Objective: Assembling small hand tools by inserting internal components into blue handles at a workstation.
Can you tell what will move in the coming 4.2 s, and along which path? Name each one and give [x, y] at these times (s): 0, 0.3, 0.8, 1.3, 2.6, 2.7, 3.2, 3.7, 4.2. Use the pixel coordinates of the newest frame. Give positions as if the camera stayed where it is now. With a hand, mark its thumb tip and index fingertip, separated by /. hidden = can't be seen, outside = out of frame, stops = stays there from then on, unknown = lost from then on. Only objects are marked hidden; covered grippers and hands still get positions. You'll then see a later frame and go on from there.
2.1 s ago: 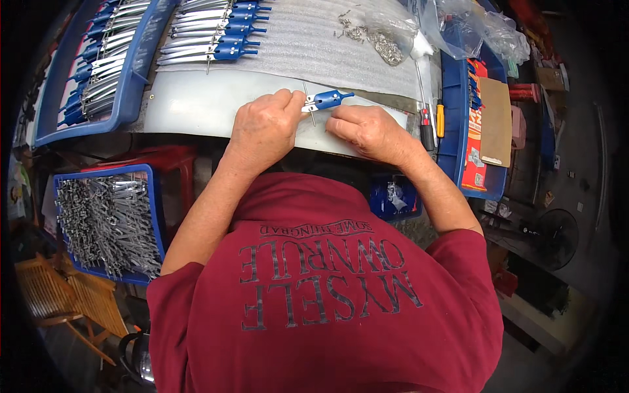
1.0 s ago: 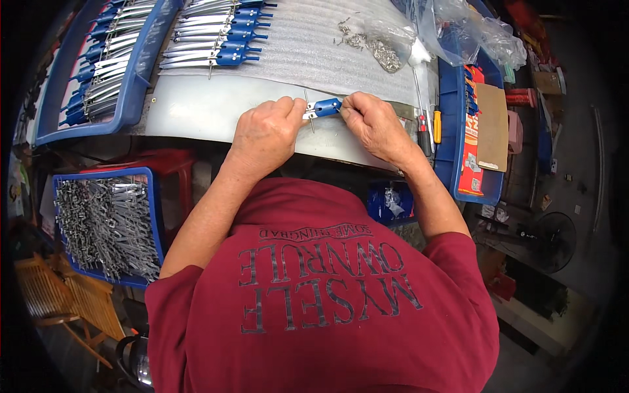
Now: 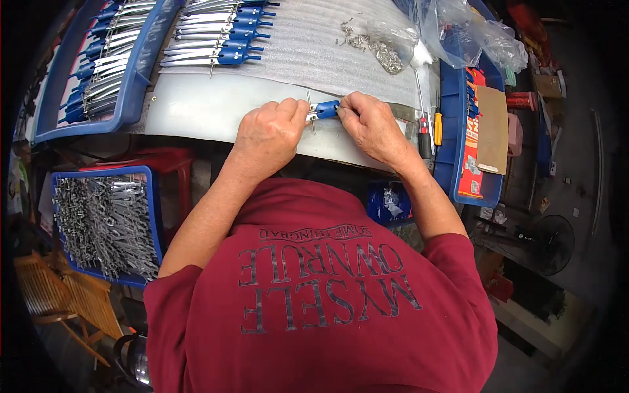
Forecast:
left hand: [301, 122]/[297, 116] [296, 121]/[296, 115] [302, 121]/[299, 111] [300, 128]/[302, 114] [305, 133]/[301, 122] stops
right hand: [343, 111]/[346, 109] [339, 109]/[346, 106] [349, 102]/[354, 96] [336, 107]/[332, 102] [341, 112]/[332, 107] stops

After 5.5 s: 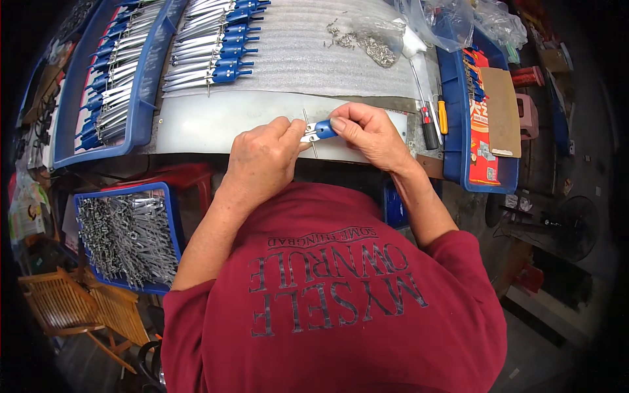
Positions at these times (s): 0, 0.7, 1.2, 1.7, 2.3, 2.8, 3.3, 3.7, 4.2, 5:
metal drawing compass with blue handle: [312, 133] [309, 134] [310, 133] [310, 131] [235, 57] [221, 30] [223, 31] [224, 31] [218, 34] hidden
left hand: [297, 144]/[300, 129] [295, 145]/[298, 131] [296, 144]/[296, 132] [297, 143]/[296, 129] [226, 74]/[223, 59] [210, 43]/[213, 30] [208, 44]/[217, 27] [205, 44]/[218, 24] [208, 41]/[212, 29] [78, 126]/[72, 124]
right hand: [332, 121]/[328, 127] [330, 124]/[327, 129] [331, 128]/[330, 132] [332, 123]/[333, 128] [343, 110]/[341, 102] [341, 114]/[339, 107] stops

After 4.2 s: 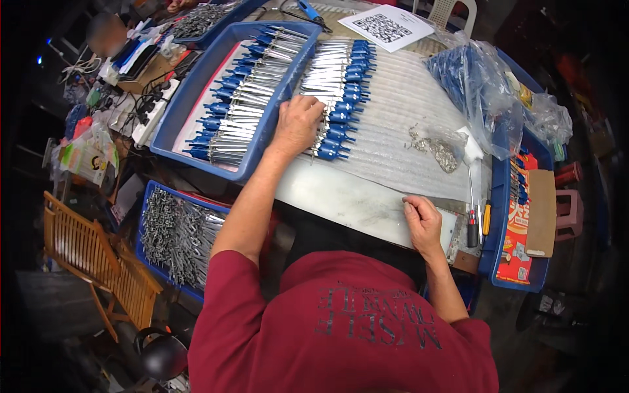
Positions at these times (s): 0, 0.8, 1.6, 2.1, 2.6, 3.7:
metal compass legs with cross screw: hidden hidden hidden hidden [187, 217] [171, 225]
left hand: [317, 117]/[323, 108] [191, 134]/[185, 128] [183, 246]/[181, 244] [184, 229]/[182, 225] [188, 224]/[185, 221] [152, 223]/[153, 221]
right hand: [408, 206]/[407, 202] [409, 207]/[407, 203] [421, 200]/[418, 193] [422, 199]/[419, 193] unknown

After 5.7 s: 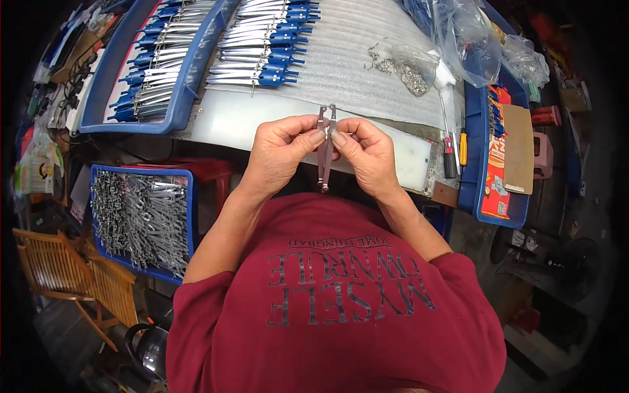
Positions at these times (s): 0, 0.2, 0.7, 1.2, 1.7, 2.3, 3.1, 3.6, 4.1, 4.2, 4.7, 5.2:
metal compass legs with cross screw: [325, 145] [333, 145] [326, 145] [328, 146] [328, 149] [329, 151] [329, 149] [330, 156] [332, 158] [332, 158] [334, 147] [330, 137]
left hand: [325, 136]/[332, 123] [325, 132]/[331, 122] [324, 132]/[329, 127] [323, 135]/[330, 130] [323, 139]/[326, 132] [323, 142]/[324, 135] [324, 141]/[327, 135] [326, 145]/[330, 142] [329, 144]/[333, 144] [328, 145]/[333, 144] [335, 149]/[343, 146] [324, 144]/[328, 125]
right hand: [336, 136]/[329, 130] [341, 132]/[337, 125] [336, 132]/[329, 128] [338, 136]/[334, 132] [336, 140]/[333, 137] [335, 142]/[334, 144] [339, 136]/[333, 140] [345, 134]/[339, 138] [345, 135]/[340, 138] [346, 135]/[340, 138] [352, 128]/[347, 130] [364, 123]/[360, 138]

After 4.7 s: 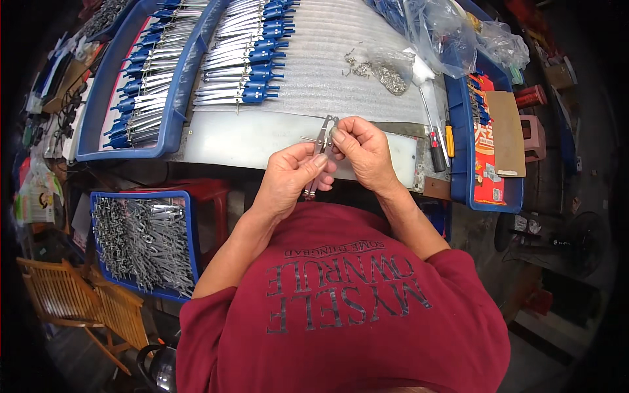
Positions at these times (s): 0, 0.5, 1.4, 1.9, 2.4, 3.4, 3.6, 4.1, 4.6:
metal compass legs with cross screw: [320, 154] [315, 145] [318, 153] [316, 153] [319, 153] [331, 138] [322, 129] stops
left hand: [321, 156]/[329, 152] [310, 152]/[312, 134] [315, 165]/[314, 144] [314, 162]/[311, 145] [315, 163]/[313, 146] [324, 148]/[328, 134] [314, 139]/[319, 126] stops
right hand: [335, 134]/[331, 137] [346, 128]/[344, 142] [347, 137]/[347, 147] [356, 131]/[351, 145] [356, 134]/[350, 147] [356, 130]/[357, 140] [408, 88]/[412, 93] [425, 47]/[421, 45] [429, 40]/[428, 38]

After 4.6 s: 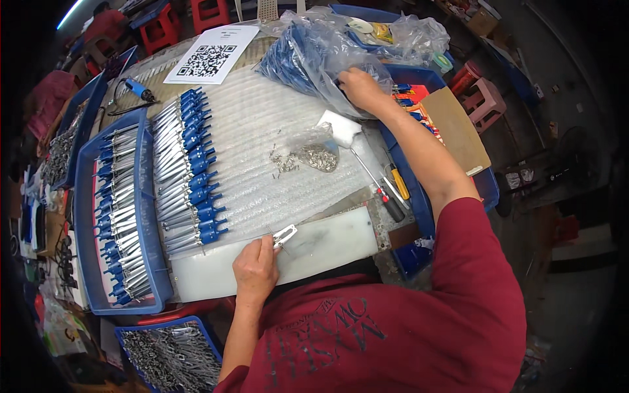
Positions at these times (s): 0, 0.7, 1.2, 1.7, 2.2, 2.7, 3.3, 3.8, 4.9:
metal compass legs with cross screw: [277, 240] [276, 237] [274, 237] [279, 250] [285, 254] [289, 261] [292, 266] [291, 267] [293, 258]
blue plastic compass handle: hidden [355, 91] [341, 149] [320, 216] [320, 230] [315, 242] [318, 250] [316, 251] [326, 253]
left hand: [273, 250]/[270, 239] [275, 246]/[270, 237] [274, 247]/[268, 238] [279, 258]/[271, 249] [285, 263]/[277, 254] [286, 267]/[280, 260] [290, 273]/[285, 263] [288, 276]/[285, 266] [288, 265]/[289, 256]
right hand: [342, 85]/[341, 82] [367, 99]/[364, 97] [354, 141]/[359, 142] [328, 203]/[337, 216] [325, 216]/[333, 229] [320, 228]/[327, 238] [323, 236]/[332, 247] [323, 240]/[329, 251] [334, 242]/[331, 244]

